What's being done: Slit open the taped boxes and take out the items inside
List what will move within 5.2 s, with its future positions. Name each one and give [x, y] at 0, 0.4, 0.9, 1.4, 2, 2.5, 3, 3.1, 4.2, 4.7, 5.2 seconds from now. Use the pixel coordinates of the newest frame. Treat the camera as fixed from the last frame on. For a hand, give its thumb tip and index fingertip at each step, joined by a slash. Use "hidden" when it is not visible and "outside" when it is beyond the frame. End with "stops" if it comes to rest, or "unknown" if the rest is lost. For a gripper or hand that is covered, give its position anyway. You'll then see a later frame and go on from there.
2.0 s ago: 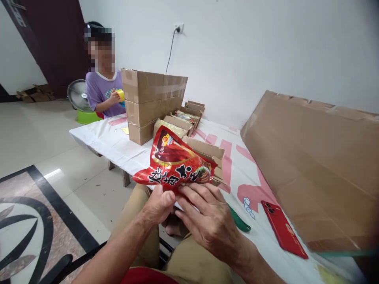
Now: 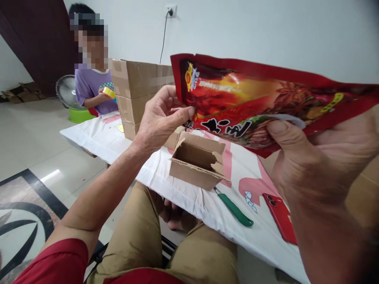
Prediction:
small taped cardboard box: [197, 162] [197, 162] [197, 162] [197, 162] [197, 162] [203, 161] [153, 146] [154, 146] hidden hidden [160, 140]
red food packet: [261, 103] [151, 136] [157, 142] [162, 141] [162, 141] [162, 141] hidden hidden hidden hidden hidden
left hand: [202, 104]/[187, 96] [135, 134]/[133, 128] [146, 141]/[145, 140] [152, 145]/[152, 139] [158, 167]/[161, 157] [188, 168]/[181, 151] [141, 153]/[136, 150] [142, 149]/[138, 146] unknown
right hand: [266, 119]/[287, 99] [166, 145]/[167, 129] [167, 147]/[173, 140] [165, 156]/[173, 147] [158, 198]/[151, 195] [244, 178]/[238, 175] [175, 159]/[174, 153] [173, 160]/[172, 154] [172, 179]/[172, 164] stops

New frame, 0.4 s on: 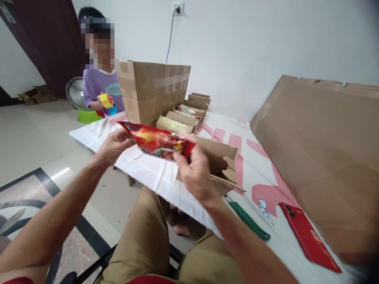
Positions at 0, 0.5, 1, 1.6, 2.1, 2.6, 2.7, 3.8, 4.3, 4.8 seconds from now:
small taped cardboard box: [214, 167] [214, 167] [214, 167] [214, 167] [212, 166] [160, 149] [161, 150] hidden hidden [166, 143]
red food packet: [159, 142] [163, 146] [168, 144] [168, 144] [168, 144] hidden hidden hidden hidden hidden
left hand: [141, 139]/[140, 133] [152, 144]/[151, 143] [158, 148]/[158, 142] [164, 172]/[167, 161] [197, 174]/[189, 155] [147, 157]/[142, 153] [148, 153]/[144, 149] unknown
right hand: [174, 152]/[176, 135] [173, 151]/[180, 143] [171, 159]/[179, 150] [165, 206]/[157, 203] [260, 187]/[252, 183] [183, 164]/[181, 158] [180, 165]/[179, 159] [179, 184]/[179, 168] stops

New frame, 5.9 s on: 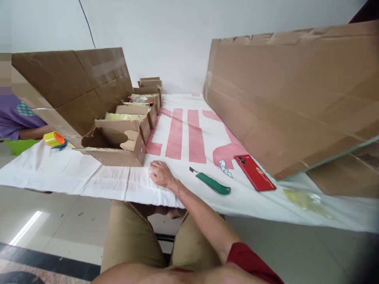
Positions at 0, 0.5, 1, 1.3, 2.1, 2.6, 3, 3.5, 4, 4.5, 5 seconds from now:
small taped cardboard box: hidden hidden hidden hidden hidden hidden [66, 155] [66, 155] [70, 153] [60, 160] [70, 189]
right hand: [150, 175]/[148, 171] [150, 174]/[149, 171] [152, 185]/[146, 179] [191, 187]/[186, 174] [257, 187]/[262, 175] [253, 182]/[260, 172] [246, 172]/[249, 169] [138, 190]/[131, 185] [97, 177]/[95, 162] [89, 181]/[87, 165] [120, 212]/[112, 195]

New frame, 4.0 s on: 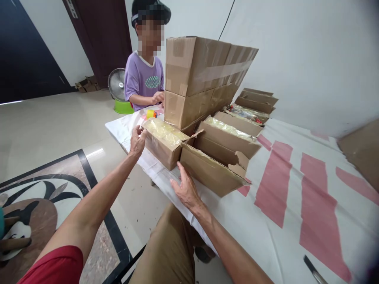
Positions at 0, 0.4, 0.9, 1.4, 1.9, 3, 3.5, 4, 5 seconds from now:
small taped cardboard box: [216, 162] [216, 162] [216, 162] [216, 162] [221, 163] [206, 157] stops
green utility knife: [315, 273] [315, 273] [315, 273] [315, 273] [315, 273] [315, 273] [315, 273] outside outside
small taped cardboard box: [164, 142] [155, 144] [165, 193] outside [288, 280] [288, 280] [283, 277] [285, 281] outside
left hand: [146, 130]/[140, 126] [137, 132]/[131, 130] [137, 180]/[135, 174] [203, 229]/[205, 212] [203, 184]/[183, 165] [206, 204]/[202, 185] [236, 228]/[230, 201] [241, 227]/[227, 191] [267, 243]/[270, 220]
right hand: [172, 179]/[175, 161] [164, 178]/[167, 160] [189, 252]/[190, 222] outside [265, 203]/[250, 192] outside/[335, 260] outside/[347, 282] outside outside

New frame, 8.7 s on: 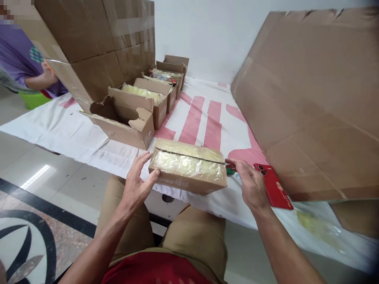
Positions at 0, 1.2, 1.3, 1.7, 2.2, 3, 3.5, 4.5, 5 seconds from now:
small taped cardboard box: [188, 166] [189, 168] [189, 167] [187, 165] [186, 167] [182, 151] [190, 147] stops
purple tissue pack: hidden [187, 163] [187, 163] [183, 162] [181, 160] [222, 142] [251, 186] [175, 185] [67, 167]
left hand: [159, 169]/[154, 154] [160, 169]/[153, 168] [160, 169]/[153, 168] [158, 169]/[154, 168] [156, 170]/[152, 167] [162, 161]/[162, 155] [160, 195]/[143, 172] [132, 220]/[130, 150] [54, 186]/[58, 159]
right hand: [233, 161]/[223, 160] [196, 156]/[191, 146] [193, 158]/[187, 152] [183, 170]/[182, 159] [186, 161]/[188, 165] [249, 123]/[245, 128] [281, 164]/[272, 166] [206, 207]/[213, 157] [108, 186]/[117, 149]

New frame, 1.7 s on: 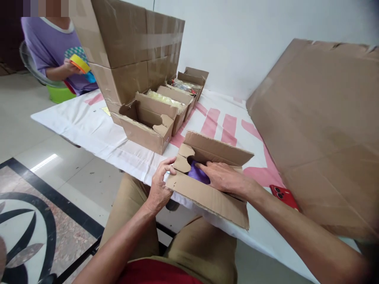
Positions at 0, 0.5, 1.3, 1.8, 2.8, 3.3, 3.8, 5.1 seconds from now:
small taped cardboard box: [210, 178] [209, 180] [205, 162] [213, 160] stops
purple tissue pack: [200, 173] [199, 171] [257, 163] [290, 212] [239, 204] [115, 167] [135, 146] [146, 140]
left hand: [177, 177]/[174, 175] [176, 177]/[173, 174] [182, 169]/[183, 163] [189, 206]/[187, 182] [190, 230]/[183, 161] [98, 182]/[102, 157] [122, 150]/[126, 144] [150, 150]/[133, 133]
right hand: [200, 181]/[198, 170] [203, 172]/[204, 177] [289, 148]/[281, 152] [328, 196]/[312, 195] [260, 230]/[262, 179] [145, 189]/[157, 155] [144, 155]/[148, 146] [157, 165]/[156, 155]

